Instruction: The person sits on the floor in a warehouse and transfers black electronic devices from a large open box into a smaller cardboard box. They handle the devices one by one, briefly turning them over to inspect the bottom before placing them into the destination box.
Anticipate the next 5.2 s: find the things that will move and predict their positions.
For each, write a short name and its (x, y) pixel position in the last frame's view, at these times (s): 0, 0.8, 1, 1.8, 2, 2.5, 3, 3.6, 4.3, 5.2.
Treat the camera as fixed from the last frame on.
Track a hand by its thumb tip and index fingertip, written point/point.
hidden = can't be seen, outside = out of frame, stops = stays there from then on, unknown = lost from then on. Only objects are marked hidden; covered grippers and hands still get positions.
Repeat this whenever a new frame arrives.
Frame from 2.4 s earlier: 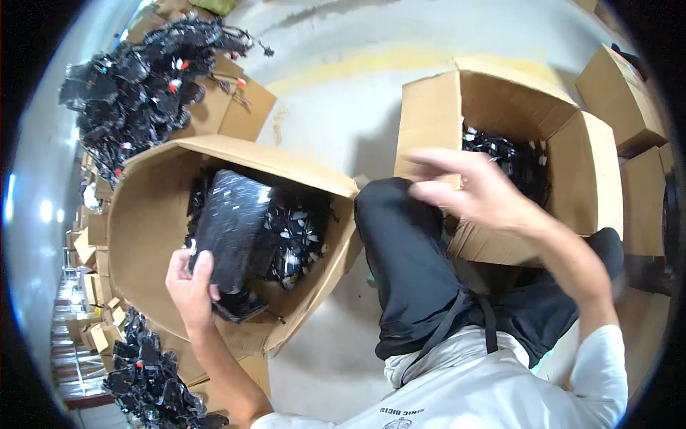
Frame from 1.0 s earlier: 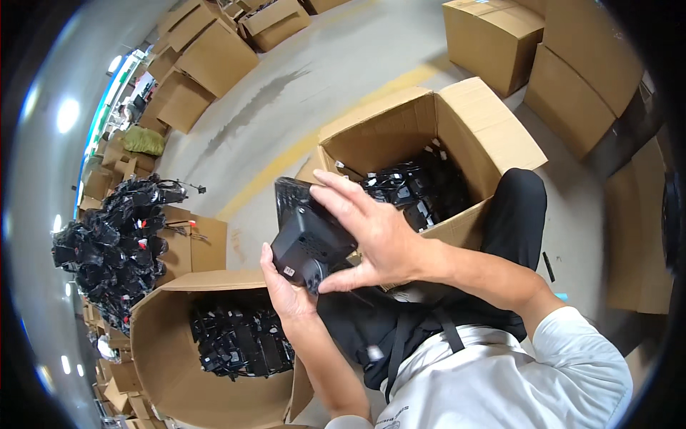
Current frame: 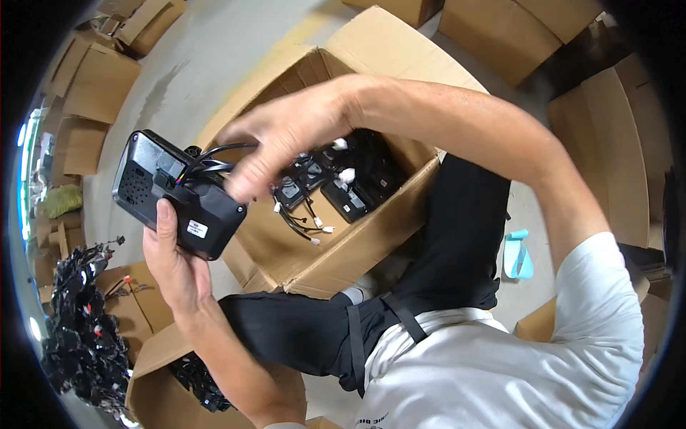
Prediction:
black electronic device with cables: (179, 195) (324, 213) (331, 209) stops
left hand: (174, 196)/(180, 179) (316, 219)/(315, 217) (318, 213)/(319, 210) (325, 220)/(305, 220) (322, 220)/(287, 211) (270, 199)/(268, 197) (211, 371)/(215, 371) (258, 386)/(269, 380) (246, 373)/(256, 378) (232, 369)/(233, 371)
right hand: (237, 188)/(239, 148) (322, 175)/(319, 173) (318, 172)/(314, 171) (328, 175)/(325, 176) (333, 172)/(330, 171) (338, 167)/(337, 167) (349, 148)/(327, 137) (386, 155)/(373, 139) (378, 177)/(367, 160) (374, 189)/(365, 174)

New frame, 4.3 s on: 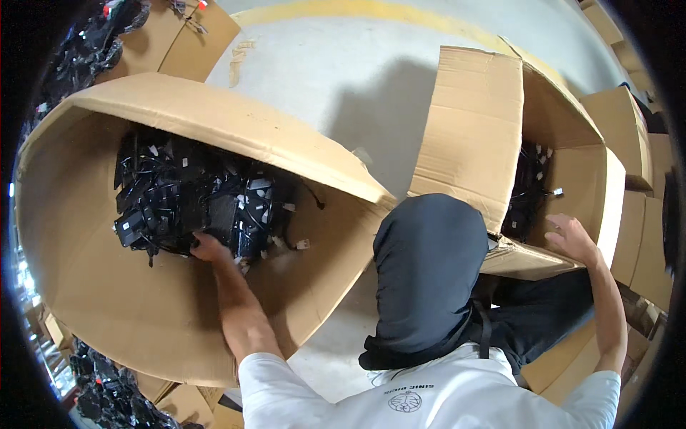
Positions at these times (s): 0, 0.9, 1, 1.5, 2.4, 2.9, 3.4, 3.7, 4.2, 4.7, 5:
black electronic device with cables: hidden hidden (205, 230) (159, 274) (282, 342) (504, 398) (657, 217) (624, 129) (584, 159) (500, 198) (465, 189)
left hand: (195, 227)/(197, 239) (185, 208)/(181, 210) (181, 218)/(177, 218) (137, 318)/(139, 296) (254, 361)/(231, 306) outside/(383, 393) (647, 316)/(652, 204) (640, 181)/(625, 145) (435, 188)/(424, 179) (473, 150)/(462, 138) (482, 156)/(471, 143)
right hand: (552, 239)/(552, 219) (540, 239)/(540, 222) (540, 235)/(539, 217) (397, 284)/(401, 170) (405, 413)/outside unknown

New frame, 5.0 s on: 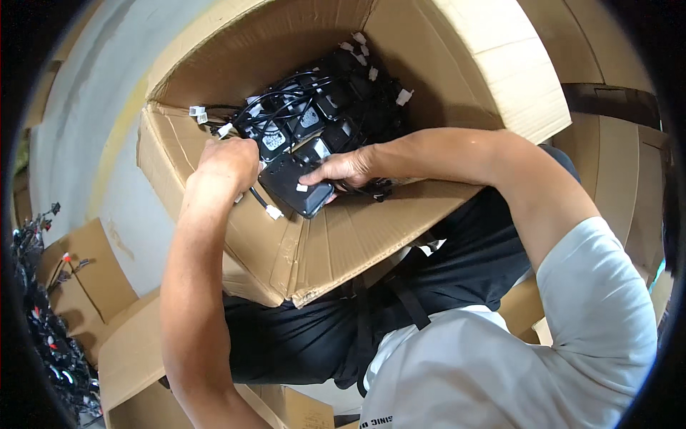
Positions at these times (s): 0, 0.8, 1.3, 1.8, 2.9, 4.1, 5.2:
left hand: (258, 168)/(240, 168) (289, 216)/(287, 211) (293, 215)/(286, 210) (214, 233)/(194, 214) (208, 266)/(175, 241) (169, 369)/(168, 364) (187, 414)/(169, 396)
right hand: (300, 184)/(301, 192) (316, 200)/(313, 197) (287, 166)/(282, 159) (245, 120)/(241, 112) (319, 140)/(325, 122) (349, 226)/(361, 213) (191, 411)/(157, 373)

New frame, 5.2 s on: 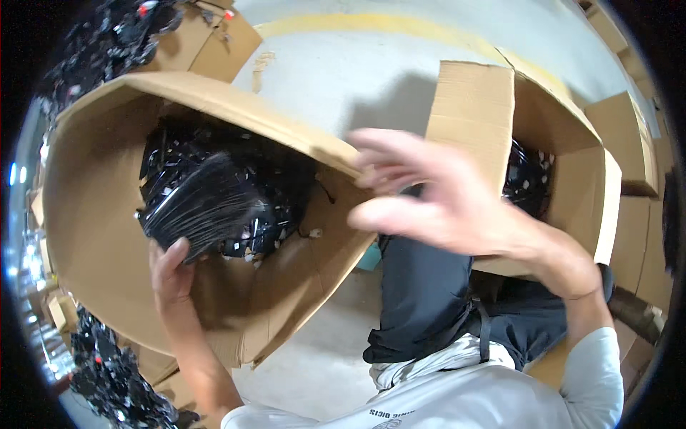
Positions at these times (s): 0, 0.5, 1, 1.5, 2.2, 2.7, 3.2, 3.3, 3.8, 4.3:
black electronic device with cables: (204, 207) (310, 158) (313, 169) (475, 330) (593, 254) (561, 175) (530, 165) (541, 169) (552, 181) (552, 181)
black electronic device with cables: hidden hidden (221, 237) (445, 368) (585, 277) (558, 169) (526, 161) (538, 167) (550, 180) (550, 180)
left hand: (188, 239)/(182, 202) (256, 228)/(260, 229) (206, 247)/(200, 235) (318, 378)/(297, 295) (539, 265)/(524, 211) (554, 168)/(546, 165) (533, 163)/(521, 157) (539, 165)/(523, 163) (400, 123)/(395, 157) (243, 153)/(232, 154)
right hand: (380, 216)/(372, 146) (325, 193)/(328, 147) (335, 214)/(329, 158) (507, 311)/(540, 294) (599, 278)/(580, 242) (570, 256)/(582, 238) (567, 267)/(572, 249) (563, 262)/(568, 245) (537, 241)/(537, 239) (545, 238)/(538, 240)

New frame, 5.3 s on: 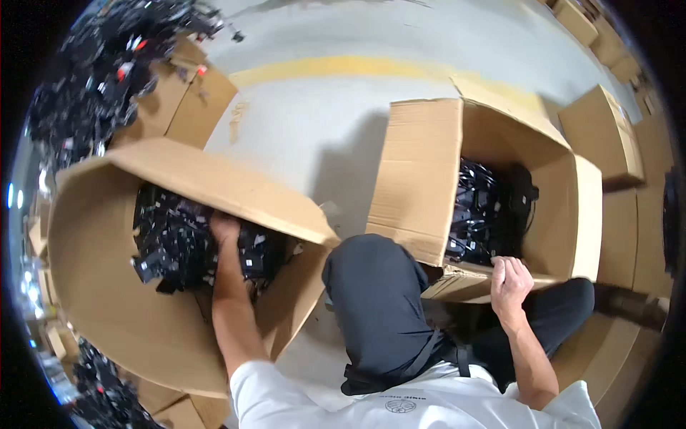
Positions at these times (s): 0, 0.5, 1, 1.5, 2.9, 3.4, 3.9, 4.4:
black electronic device with cables: hidden (187, 306) (306, 252) (356, 355) (534, 169) (517, 189) (515, 187) hidden
black electronic device with cables: hidden hidden (233, 310) (300, 359) (529, 164) (513, 186) (510, 184) hidden
left hand: (233, 207)/(225, 203) (179, 329)/(173, 316) (236, 347)/(215, 329) (330, 391)/(311, 404) (519, 165)/(510, 163) (490, 184)/(484, 182) (495, 185)/(491, 180) (526, 183)/(513, 179)
right hand: (501, 260)/(498, 262) (369, 312)/(366, 283) (340, 269)/(328, 225) (341, 291)/(309, 314) (572, 196)/(561, 189) (576, 171)/(555, 175) (547, 191)/(539, 192) (518, 223)/(515, 218)

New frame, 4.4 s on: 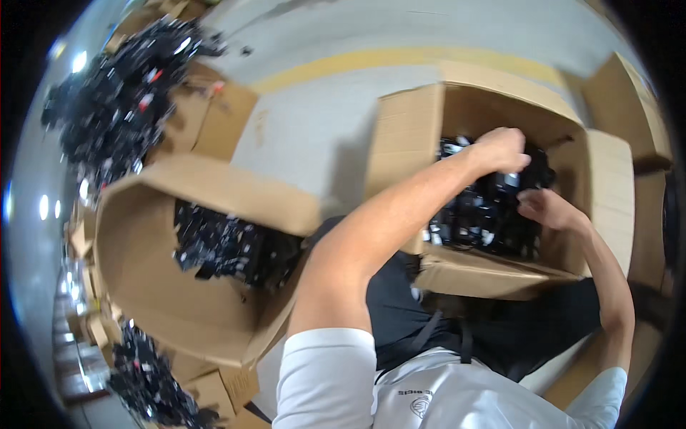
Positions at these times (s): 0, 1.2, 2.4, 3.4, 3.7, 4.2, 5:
black electronic device with cables: hidden (279, 250) (222, 277) (244, 334) (323, 334) (358, 150) (466, 152)
left hand: (519, 163)/(505, 160) (278, 256)/(269, 247) (246, 306)/(240, 294) (260, 364)/(213, 298) (319, 364)/(283, 290) (298, 204)/(326, 147) (463, 153)/(458, 149)
right hand: (518, 209)/(517, 203) (461, 281)/(470, 255) (242, 315)/(246, 282) (324, 367)/(288, 355) (333, 325)/(331, 262) (447, 314)/(421, 204) (498, 170)/(495, 162)

